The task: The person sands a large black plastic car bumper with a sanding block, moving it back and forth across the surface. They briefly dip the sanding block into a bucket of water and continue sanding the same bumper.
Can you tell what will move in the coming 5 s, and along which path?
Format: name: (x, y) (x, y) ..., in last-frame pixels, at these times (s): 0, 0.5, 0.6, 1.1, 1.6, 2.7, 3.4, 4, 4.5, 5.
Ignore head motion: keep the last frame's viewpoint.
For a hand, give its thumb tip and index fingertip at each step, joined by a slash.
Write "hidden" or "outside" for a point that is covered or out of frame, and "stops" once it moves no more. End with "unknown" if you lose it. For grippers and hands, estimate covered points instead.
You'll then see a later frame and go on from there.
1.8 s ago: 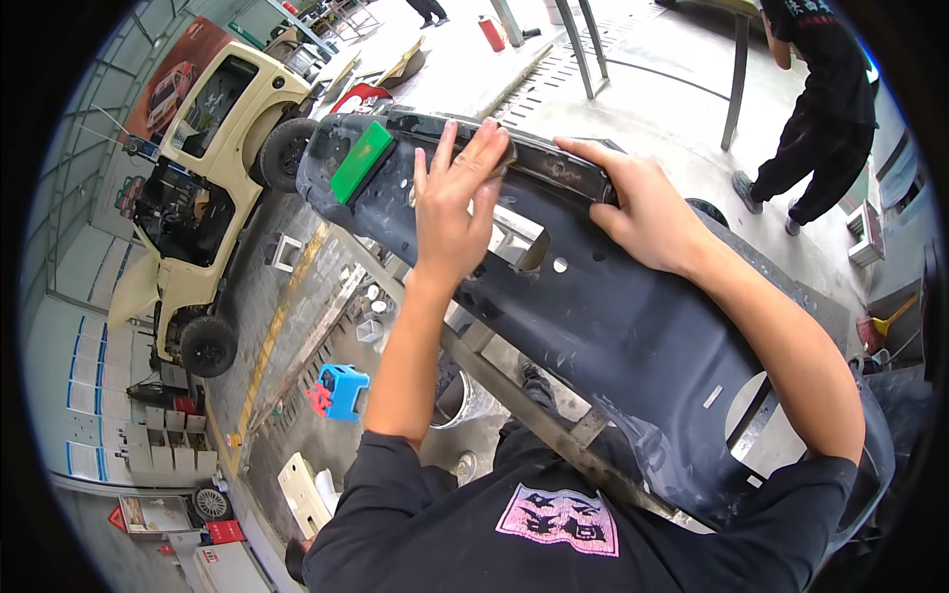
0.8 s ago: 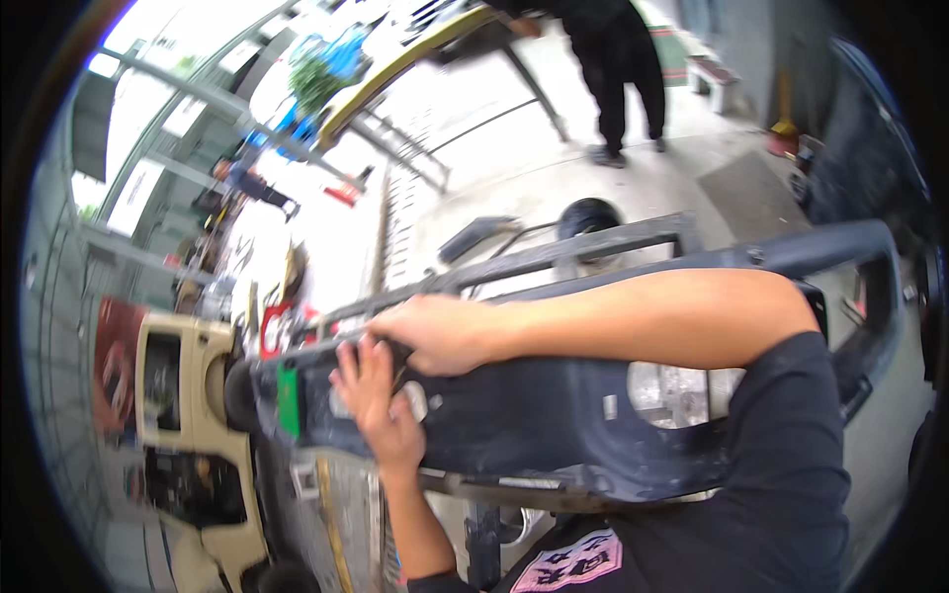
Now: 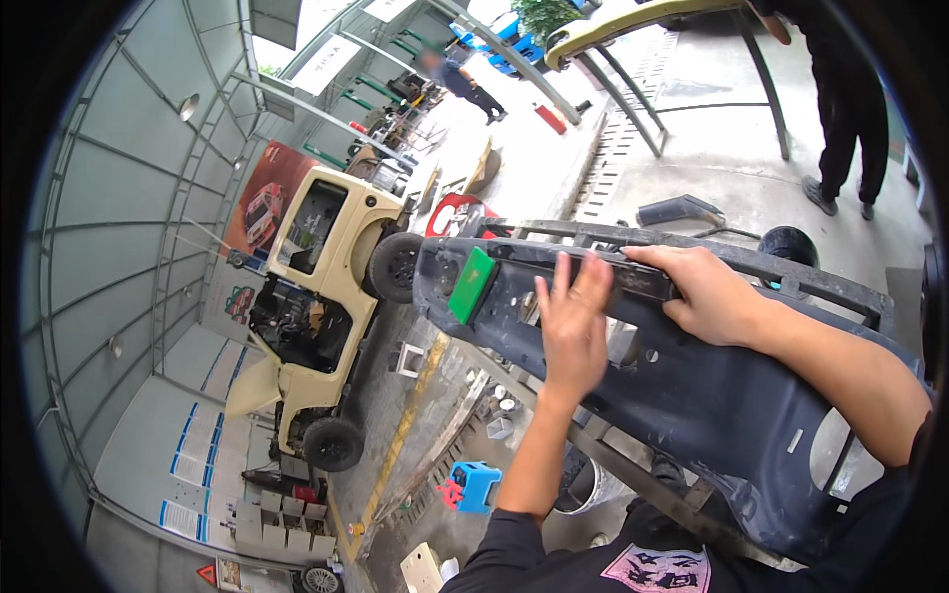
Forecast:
small black sanding pad: hidden (649, 310) (640, 303) (592, 266) (589, 272) hidden (574, 265) (620, 283) (588, 288) (603, 280)
long glossy black trim piece: (571, 267) (578, 272) (573, 263) (589, 259) (594, 263) (599, 261) (588, 256) (572, 262) (589, 259) (571, 260)
left hand: (594, 310)/(608, 262) (622, 325)/(652, 292) (585, 294)/(609, 260) (586, 285)/(600, 252) (584, 288)/(607, 261) (576, 279)/(601, 255) (573, 286)/(588, 247) (617, 314)/(630, 268) (589, 282)/(591, 273) (620, 263)/(608, 273)
right hand: (673, 303)/(633, 254) (668, 296)/(628, 248) (672, 297)/(632, 251) (675, 289)/(634, 242) (668, 295)/(633, 253) (660, 286)/(628, 242) (669, 289)/(634, 244) stops

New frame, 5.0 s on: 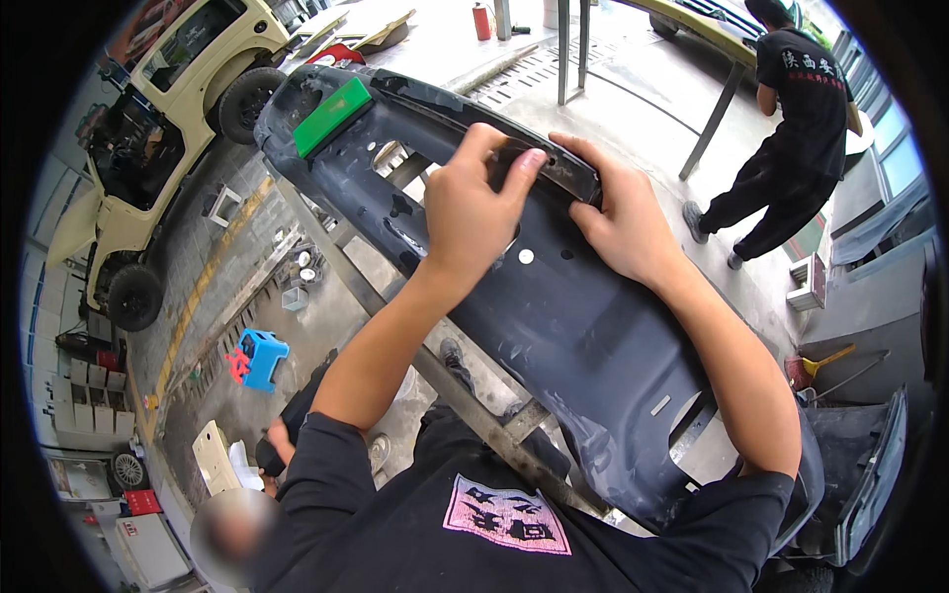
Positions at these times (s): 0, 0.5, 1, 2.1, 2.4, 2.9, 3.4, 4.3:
small black sanding pad: (506, 163) (538, 192) (525, 156) (535, 169) (536, 172) (494, 120) (482, 104) (569, 175)
long glossy black trim piece: (477, 126) (490, 137) (477, 120) (482, 127) (481, 125) (521, 138) (511, 127) (485, 125)
left hand: (537, 154)/(515, 158) (568, 177)/(536, 183) (558, 146)/(527, 156) (564, 153)/(531, 161) (559, 159)/(528, 162) (523, 106)/(491, 120) (515, 102)/(485, 118) (579, 164)/(552, 173)

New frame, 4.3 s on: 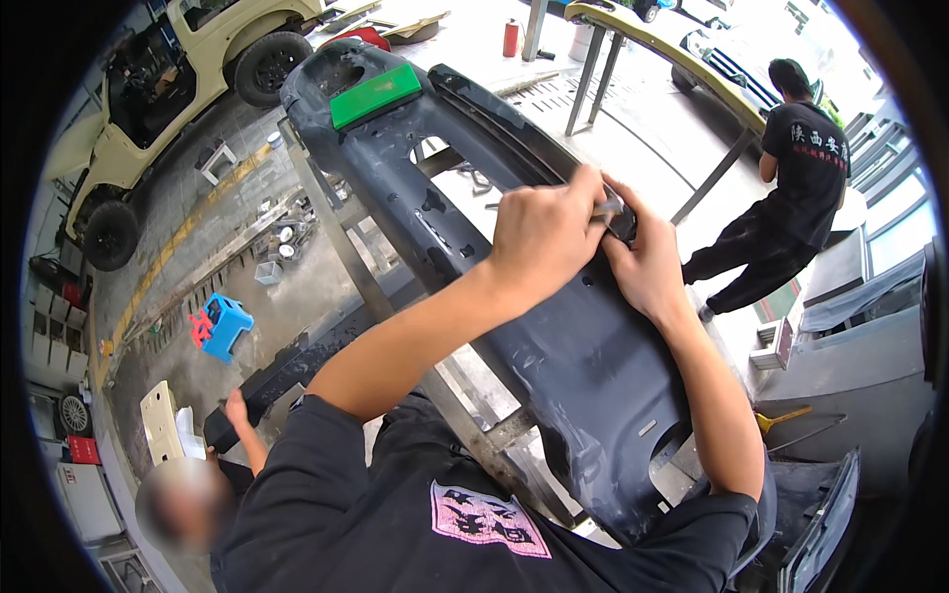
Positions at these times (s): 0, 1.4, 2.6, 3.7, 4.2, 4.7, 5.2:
small black sanding pad: (605, 208) (492, 128) (570, 168) (553, 183) (542, 153) (587, 187) (604, 204)
long glossy black trim piece: (534, 142) (534, 152) (506, 117) (539, 145) (592, 197) (550, 142) (527, 142)
left hand: (617, 201)/(590, 202) (518, 118)/(508, 114) (554, 184)/(595, 199) (547, 211)/(576, 204) (534, 175)/(556, 175) (569, 198)/(588, 205) (582, 223)/(611, 233)
right hand: (610, 233)/(602, 172) (610, 245)/(593, 181) (612, 255)/(606, 184) (613, 251)/(599, 175) (617, 248)/(605, 184) (627, 260)/(614, 184) (619, 257)/(610, 184)

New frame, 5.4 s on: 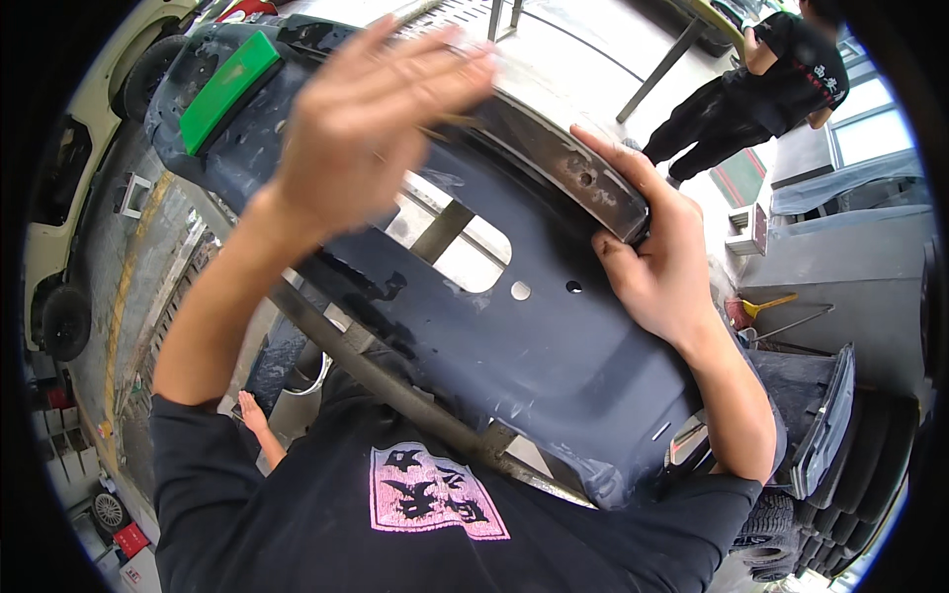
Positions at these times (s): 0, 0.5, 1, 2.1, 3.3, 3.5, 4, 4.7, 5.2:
small black sanding pad: (452, 104) (487, 141) (567, 179) (544, 154) (493, 120) (555, 148) (606, 162) (522, 96) (523, 104)
long glossy black trim piece: (501, 125) (546, 153) (438, 86) (465, 97) (563, 162) (468, 99) (437, 77) (560, 163) (555, 164)
left hand: (417, 96)/(486, 77) (454, 120)/(521, 124) (542, 222)/(573, 231) (520, 183)/(582, 189) (466, 137)/(536, 146) (509, 157)/(570, 185) (556, 177)/(602, 201) (471, 121)/(549, 151) (498, 137)/(562, 168)
right hand: (607, 235)/(576, 132) (610, 232)/(591, 133) (603, 229)/(582, 126) (605, 238)/(584, 134) (622, 245)/(606, 147) (618, 240)/(608, 142) (615, 243)/(608, 153) stops

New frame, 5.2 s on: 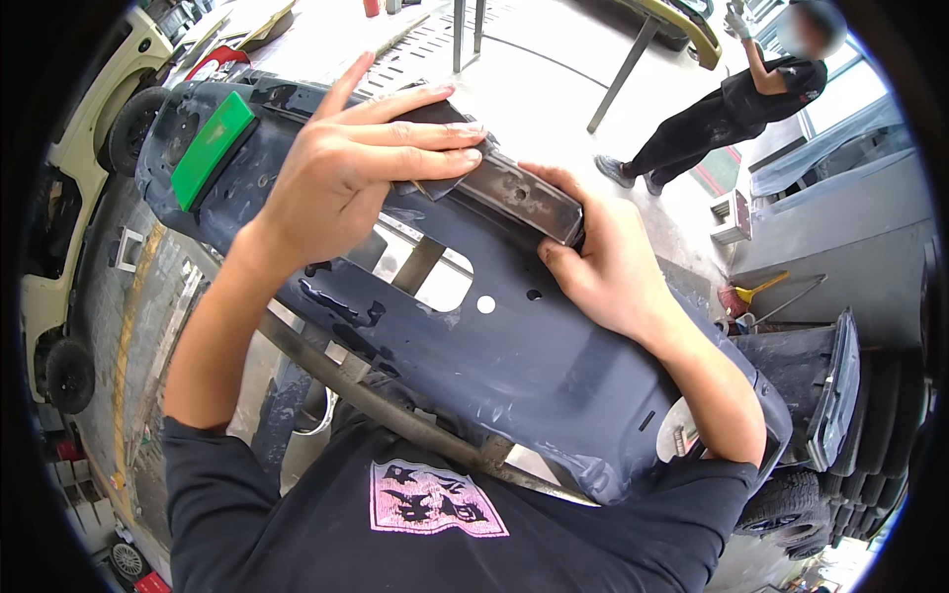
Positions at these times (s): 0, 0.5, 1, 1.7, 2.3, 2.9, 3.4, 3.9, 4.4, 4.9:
small black sanding pad: (442, 130) (418, 137) (472, 165) (476, 170) (482, 182) (527, 208) (481, 180) (504, 177) (504, 169) (485, 149)
long glossy black trim piece: (486, 178) (487, 175) (429, 131) (415, 141) (384, 136) (412, 144) (388, 139) (397, 135) (370, 126) (359, 121)
left hand: (425, 163)/(486, 179) (421, 181)/(466, 199) (462, 220)/(493, 231) (459, 212)/(518, 215) (449, 216)/(510, 197) (476, 238)/(540, 214) (458, 222)/(522, 208) (452, 207)/(518, 201) (460, 200)/(512, 209) (443, 183)/(508, 181)

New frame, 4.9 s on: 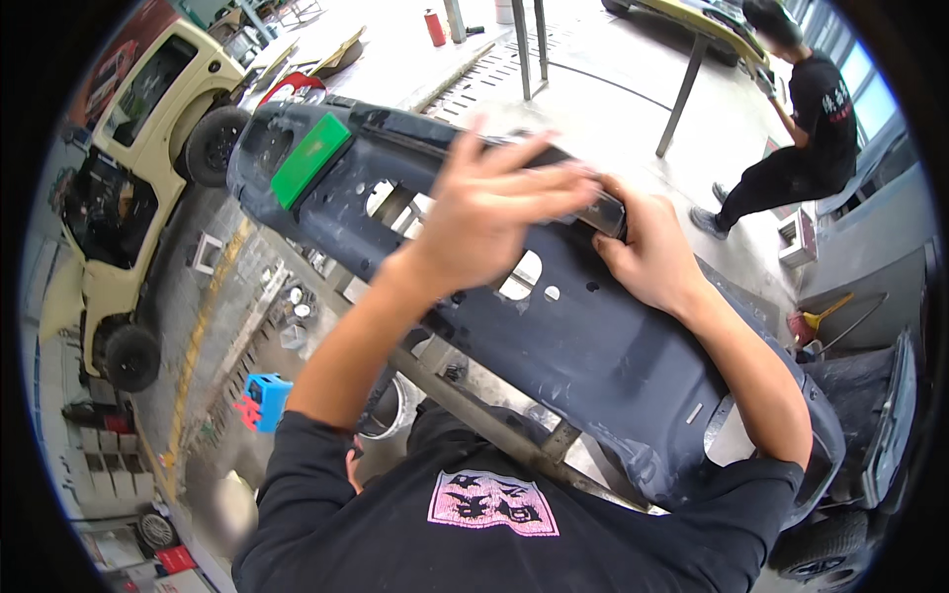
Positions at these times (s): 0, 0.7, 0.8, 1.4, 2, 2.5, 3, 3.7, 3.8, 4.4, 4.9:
small black sanding pad: (549, 163) (302, 385) (303, 402) (411, 417) hidden hidden hidden (287, 326) (284, 294) (548, 159) (570, 165)
long glossy black trim piece: (445, 139) (560, 117) (566, 103) hidden hidden hidden (720, 84) (521, 140) (503, 140) (429, 130) (432, 126)
left hand: (515, 191)/(569, 189) (303, 404)/(301, 379) (307, 413)/(303, 392) (409, 425)/(406, 403) (415, 406)/(415, 403) (431, 403)/(430, 404) (410, 400)/(413, 401) (288, 330)/(284, 313) (288, 306)/(282, 288) (518, 176)/(562, 190) (518, 189)/(563, 209)
right hand: (602, 236)/(586, 177) (674, 200)/(670, 154) (678, 190)/(677, 146) (753, 145)/(769, 146) (548, 70)/(590, 56) (548, 88)/(588, 72) (789, 174)/(814, 181) (639, 203)/(660, 188) (617, 204)/(644, 185) (607, 225)/(618, 173) (605, 237)/(604, 174)

